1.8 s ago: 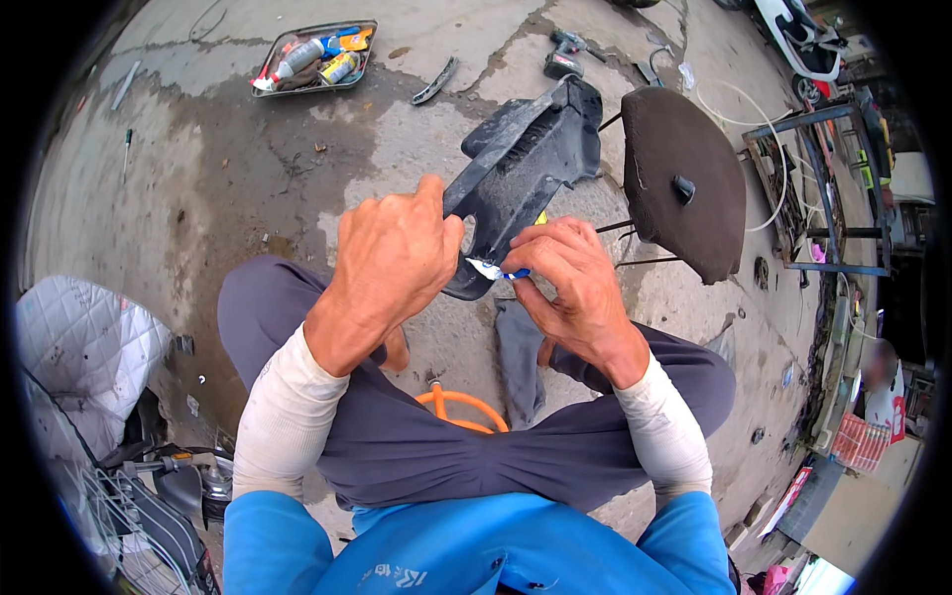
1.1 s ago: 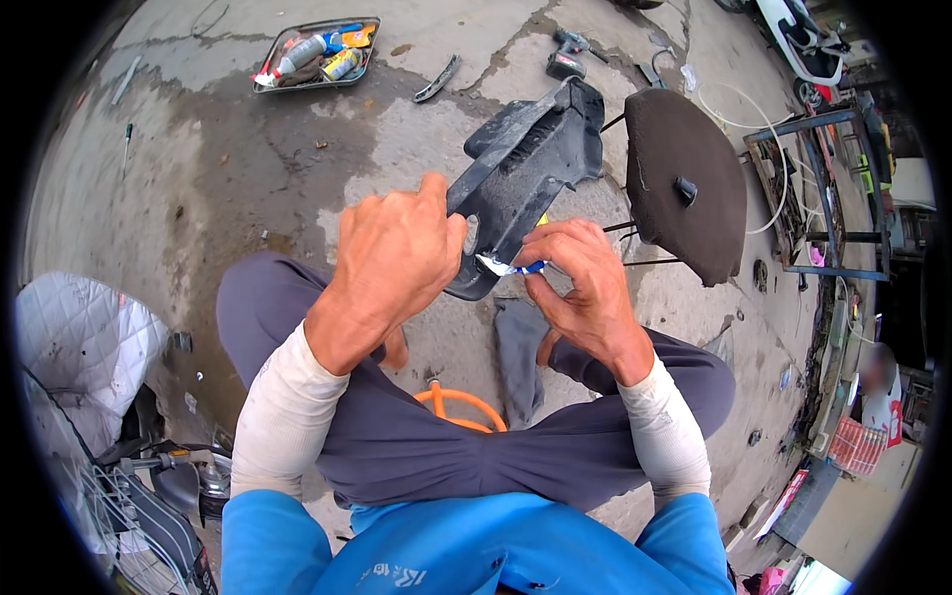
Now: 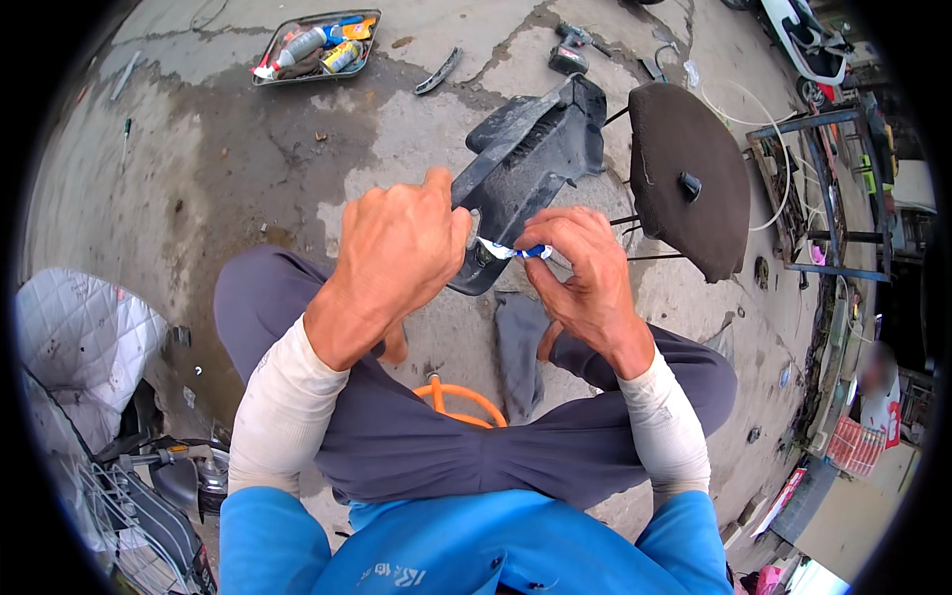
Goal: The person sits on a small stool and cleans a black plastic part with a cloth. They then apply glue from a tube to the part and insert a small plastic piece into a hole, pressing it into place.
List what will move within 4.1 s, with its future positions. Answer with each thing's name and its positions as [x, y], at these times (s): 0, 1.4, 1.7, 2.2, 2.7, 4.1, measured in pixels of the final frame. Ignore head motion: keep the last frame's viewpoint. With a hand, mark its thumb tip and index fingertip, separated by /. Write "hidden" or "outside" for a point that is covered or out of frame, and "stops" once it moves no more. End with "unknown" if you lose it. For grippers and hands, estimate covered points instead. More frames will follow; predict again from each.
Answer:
large black plastic panel: [525, 165] [526, 167] [526, 165] [531, 166] [534, 157] [703, 132]
glue tube with blue cap: [512, 253] [517, 258] [517, 254] [515, 261] [511, 260] [709, 165]
left hand: [446, 212]/[428, 209] [447, 213]/[429, 207] [448, 215]/[430, 209] [449, 214]/[433, 206] [438, 208]/[425, 199] [646, 101]/[633, 88]
right hand: [537, 258]/[531, 242] [533, 265]/[526, 252] [539, 264]/[532, 249] [540, 264]/[535, 251] [537, 266]/[532, 250] [715, 179]/[725, 170]

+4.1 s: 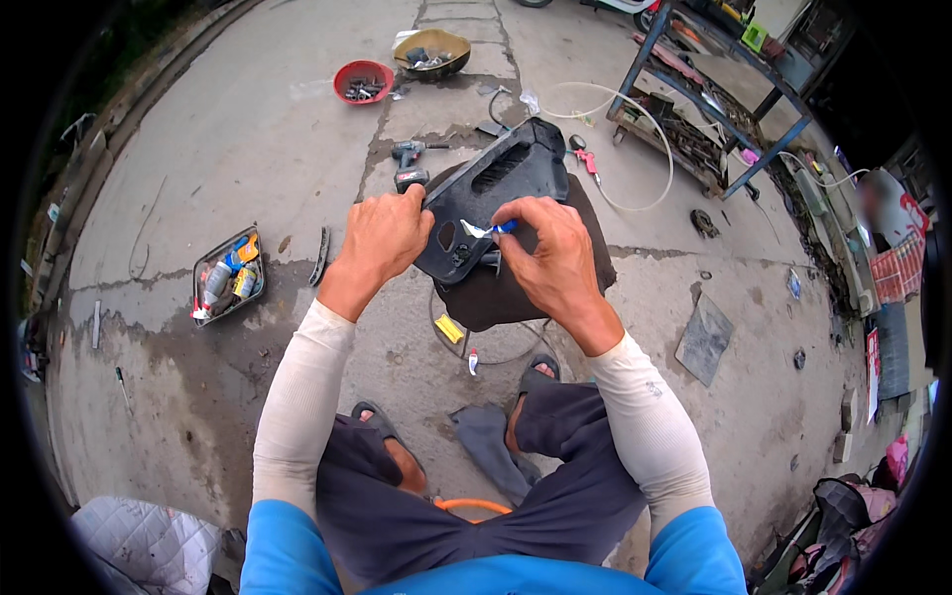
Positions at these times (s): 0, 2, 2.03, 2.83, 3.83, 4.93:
small dark plastic piece: [491, 260] [426, 255] [421, 252] [444, 242] stops
left hand: [424, 210]/[411, 206] [425, 270]/[431, 240] [420, 264]/[424, 236] [432, 259]/[440, 241] [437, 258]/[441, 241] [427, 257]/[431, 242]

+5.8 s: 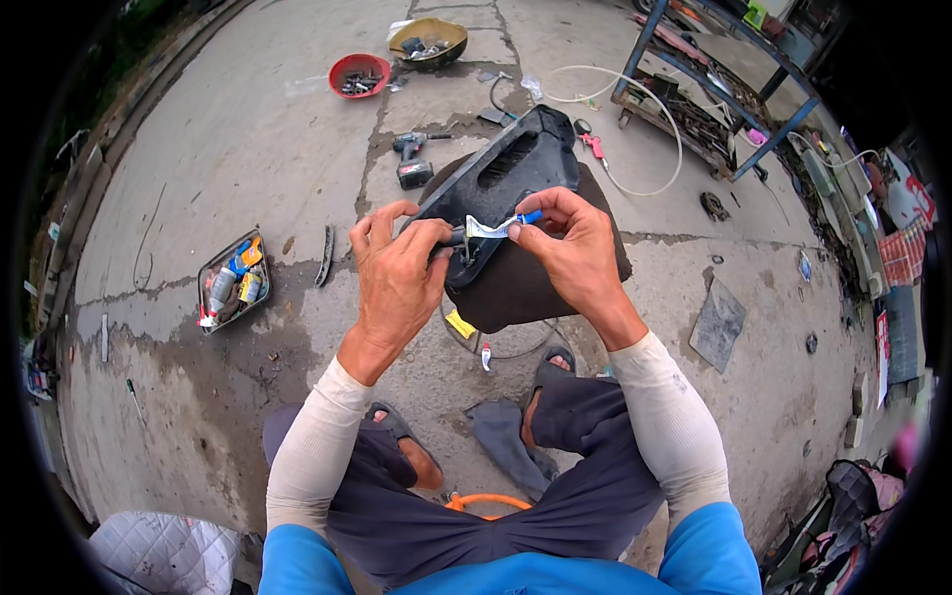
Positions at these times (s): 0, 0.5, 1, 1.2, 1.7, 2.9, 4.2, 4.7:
glue tube with blue cap: [500, 229] [499, 234] [499, 236] [502, 226] [485, 253] [500, 221] [489, 247] [497, 244]
small dark plastic piece: [454, 235] [451, 233] [450, 233] [448, 235] [450, 240] [443, 230] [431, 223] [436, 225]
left hand: [441, 253]/[445, 237] [442, 249]/[447, 229] [441, 247]/[448, 226] [436, 248]/[449, 226] [432, 253]/[439, 235] [435, 245]/[443, 219] [424, 240]/[424, 219] [427, 244]/[428, 221]
right hand: [514, 228]/[520, 217] [514, 234]/[520, 220] [515, 237]/[520, 222] [519, 227]/[524, 213] [499, 251]/[500, 243] [516, 223]/[524, 208] [501, 247]/[502, 236] [511, 241]/[515, 232]

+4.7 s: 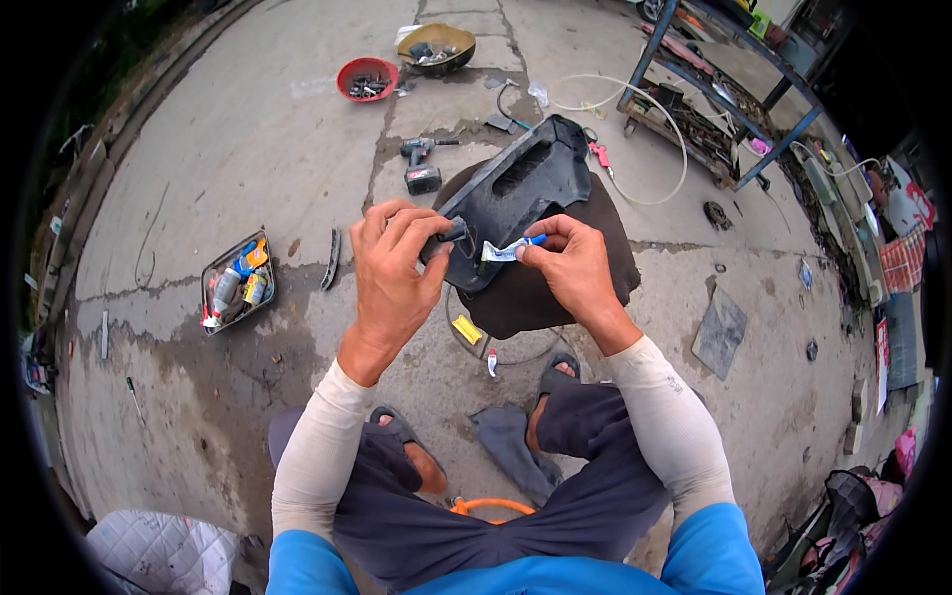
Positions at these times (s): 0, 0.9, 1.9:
right hand: [524, 248]/[527, 239] [531, 237]/[537, 221] [530, 243]/[536, 230]

